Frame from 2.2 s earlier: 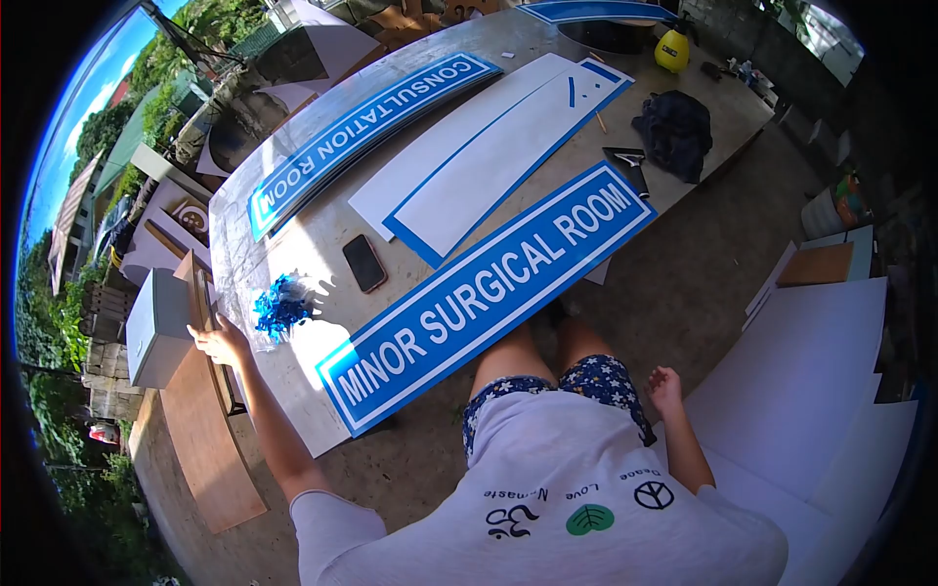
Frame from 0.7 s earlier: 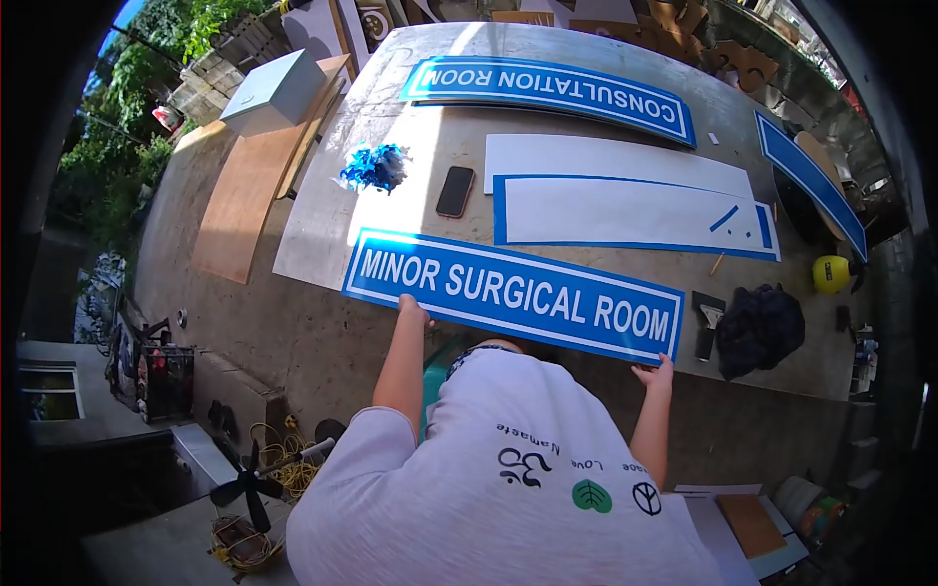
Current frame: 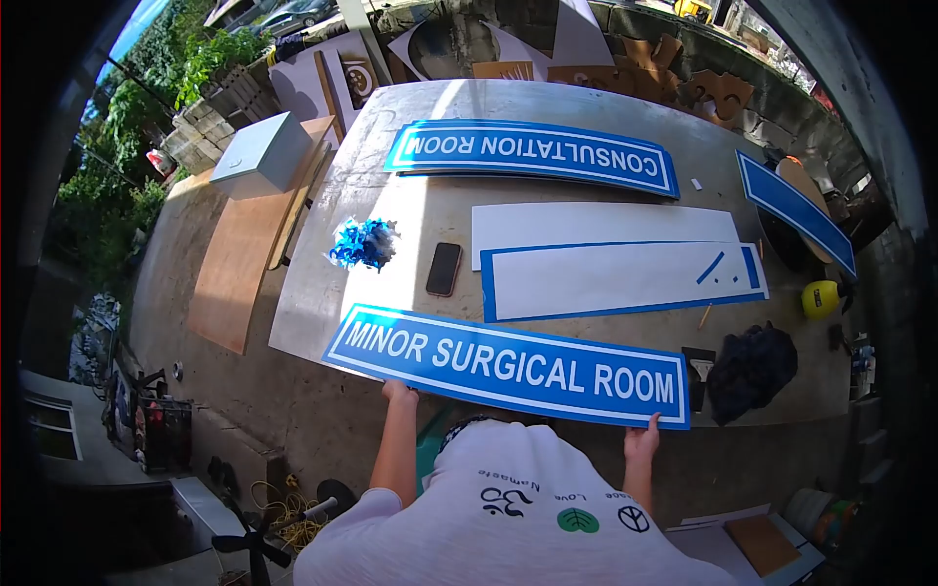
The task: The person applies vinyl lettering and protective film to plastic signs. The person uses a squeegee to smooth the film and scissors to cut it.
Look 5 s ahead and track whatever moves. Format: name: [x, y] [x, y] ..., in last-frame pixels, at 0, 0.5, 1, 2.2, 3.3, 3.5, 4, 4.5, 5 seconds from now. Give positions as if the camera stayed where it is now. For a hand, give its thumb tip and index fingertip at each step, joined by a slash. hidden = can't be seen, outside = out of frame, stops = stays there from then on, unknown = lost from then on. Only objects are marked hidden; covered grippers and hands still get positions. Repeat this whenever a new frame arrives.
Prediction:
blue MINOR SURGICAL ROOM sign: [506, 360] [506, 203] [520, 148] [571, 151] stops
left hand: [385, 363]/[396, 363] [389, 222]/[398, 216] [429, 149]/[432, 151] [674, 478]/[663, 472] [835, 474]/[834, 468] [836, 452]/[834, 447] [829, 341]/[823, 342] [774, 223]/[762, 228] [782, 218]/[777, 213]
right hand: [660, 411]/[653, 402] [671, 247]/[662, 239] [645, 167]/[638, 167] [622, 535]/[616, 537] [697, 561]/[693, 560] [724, 537]/[719, 537] [840, 438]/[838, 439] [851, 296]/[845, 294] [843, 260]/[839, 258]

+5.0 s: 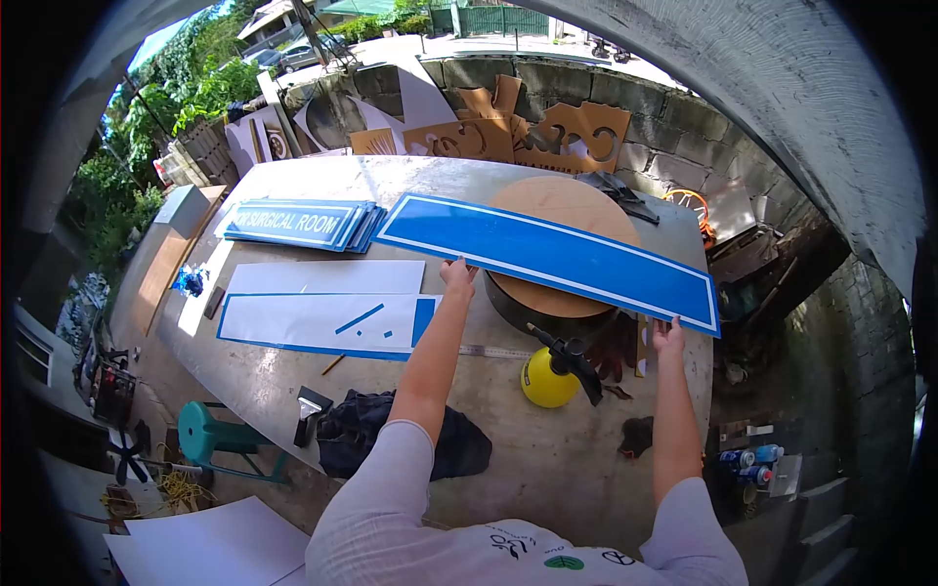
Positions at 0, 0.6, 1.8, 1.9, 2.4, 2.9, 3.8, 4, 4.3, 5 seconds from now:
blank blue sign with white border: [554, 256] [503, 416] [270, 568] [258, 563] [215, 481] [193, 393] [233, 374] [233, 373] [230, 371] [260, 380]
left hand: [459, 256]/[456, 251] [321, 464]/[318, 452] outside/[227, 583] [217, 581]/[216, 577] [179, 501]/[179, 499] [155, 400]/[156, 398] [193, 364]/[202, 369] [192, 359]/[201, 364] [189, 355]/[199, 359] [198, 357]/[206, 360]
right hand: [678, 313]/[672, 310] [733, 484]/[733, 462] [382, 585]/[381, 565] [355, 579]/[357, 560] [291, 492]/[296, 478] [253, 418]/[260, 410] [262, 415]/[265, 414] [259, 414]/[261, 414] [248, 415]/[247, 423] [326, 423]/[334, 426]

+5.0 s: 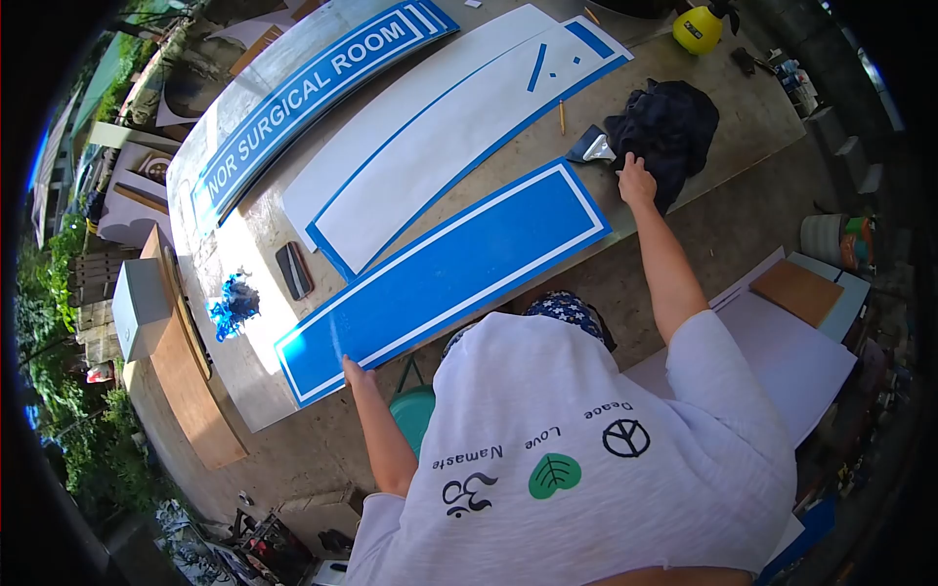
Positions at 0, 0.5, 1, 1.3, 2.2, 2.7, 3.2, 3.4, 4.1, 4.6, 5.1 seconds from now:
blank blue sign with white border: [443, 272] [448, 264] [447, 266] [454, 270] [499, 253] stops
black-handled squeegee: [602, 151] [634, 111] [625, 117] [625, 117] [625, 117] [625, 117] [625, 117] [625, 117] [625, 117] [625, 117] hidden
left hand: [344, 354]/[351, 347] [335, 355]/[349, 351] [335, 361]/[351, 356] [349, 354]/[360, 349] [476, 179]/[475, 160] [484, 146]/[470, 130] [482, 147]/[471, 132] [481, 148]/[472, 132] [481, 149]/[472, 134] [485, 146]/[475, 132] [557, 177]/[557, 169]
right hand: [618, 170]/[630, 161] [642, 137]/[653, 133] [590, 204]/[597, 209] [610, 211]/[613, 213] [597, 254]/[601, 245] [582, 189]/[585, 181] [571, 189]/[573, 179] [572, 190]/[573, 179] [570, 183]/[574, 177] [572, 186]/[577, 186] [578, 185]/[582, 185]

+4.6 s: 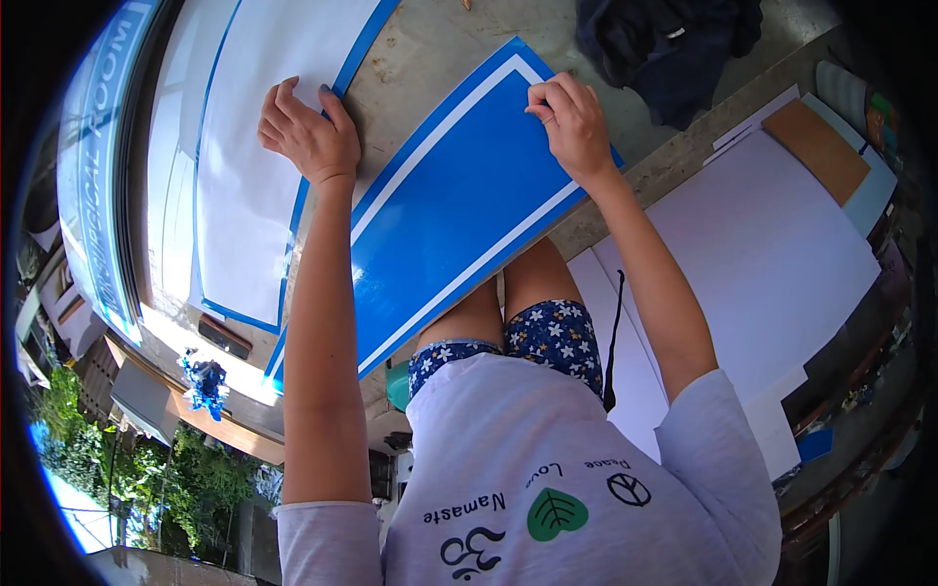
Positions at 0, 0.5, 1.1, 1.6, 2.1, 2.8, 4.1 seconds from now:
clear plastic film: hidden hidden [532, 102] [526, 109] [538, 111] [552, 108] [557, 130]
left hand: [328, 87]/[297, 76] [492, 102]/[487, 89] [531, 117]/[535, 110] [536, 121]/[536, 114] [540, 118]/[540, 111] [542, 96]/[546, 94] [561, 138]/[567, 119]
right hand: [527, 101]/[537, 102] [539, 99]/[547, 98] [568, 93]/[548, 87] [565, 105]/[533, 98] [590, 92]/[567, 77] [608, 72]/[606, 64] [622, 70]/[617, 65]

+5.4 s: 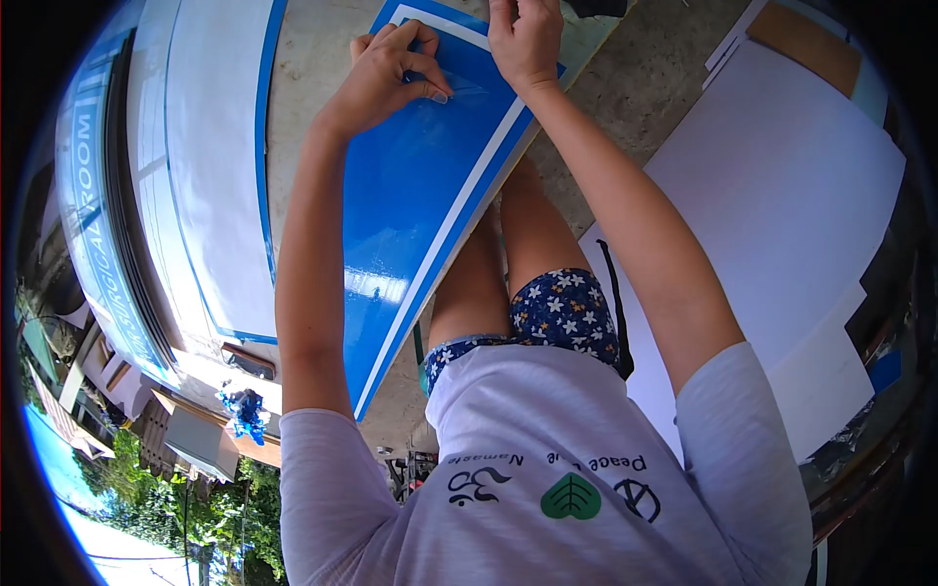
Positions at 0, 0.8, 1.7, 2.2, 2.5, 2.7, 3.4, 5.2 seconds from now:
blank blue sign with white border: [405, 190] [405, 190] [376, 239] [379, 243] [378, 248] [378, 249] hidden [379, 251]
clear plastic film: [457, 92] [432, 72] [407, 92] [409, 108] [403, 117] [399, 122] [399, 140] [393, 178]
left hand: [443, 92]/[446, 85] [482, 64]/[445, 91] [431, 100]/[430, 113] [427, 111]/[427, 128] [419, 120]/[419, 135] [416, 125]/[417, 139] [405, 148]/[407, 161] [388, 198]/[389, 210]
right hand: outside outside [364, 43]/[352, 22] [370, 42]/[360, 22] stops

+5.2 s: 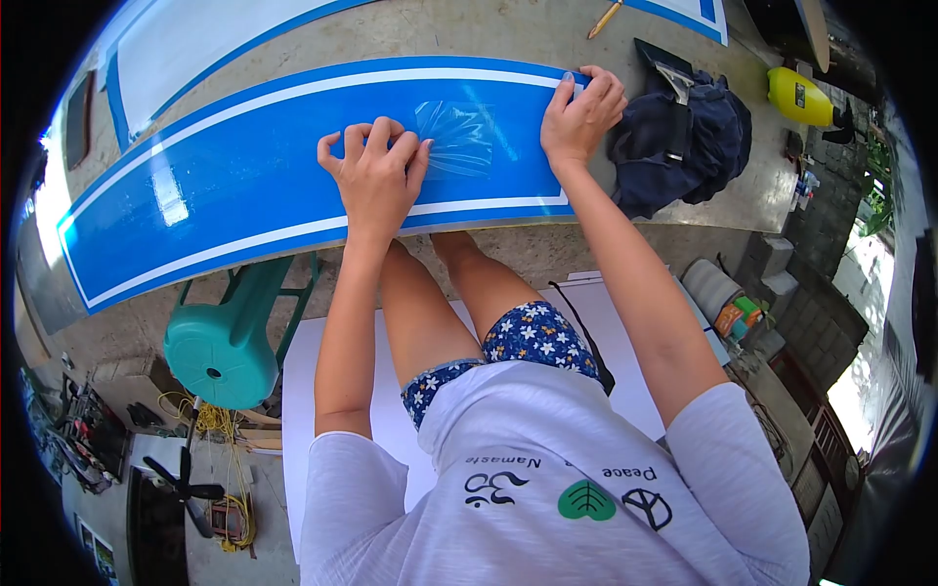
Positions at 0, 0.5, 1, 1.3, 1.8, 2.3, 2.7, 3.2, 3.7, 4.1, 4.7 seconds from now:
blank blue sign with white border: [308, 161] [303, 162] [301, 163] [298, 163] [297, 158] [297, 158] [297, 158] [297, 158] [297, 158] [283, 163] [276, 166]
black-handled squeegee: [679, 88] [679, 88] [679, 88] [679, 88] [681, 87] [681, 85] [683, 92] [679, 31] stops
dark navy cloth: [683, 144] [683, 144] [683, 144] [683, 144] [683, 144] [694, 144] [683, 144] [671, 144] [684, 158] [612, 156] [622, 157]
clear plastic film: [453, 139] [438, 140] [426, 141] [420, 142] [419, 141] [421, 141] [423, 141] [423, 139] [425, 141] [411, 139] [416, 145]
left hand: [425, 143]/[410, 150] [407, 143]/[391, 153] [391, 145]/[374, 154] [381, 146]/[367, 157] [378, 142]/[365, 153] unknown
right hand: [566, 76]/[585, 71] [565, 76]/[586, 72] [567, 77]/[586, 71] [571, 76]/[591, 71] [654, 152]/[668, 136] [687, 135]/[691, 134] [673, 117]/[691, 116] [703, 61]/[710, 35] [654, 174]/[662, 164] [487, 94]/[512, 89] [513, 87]/[541, 71]

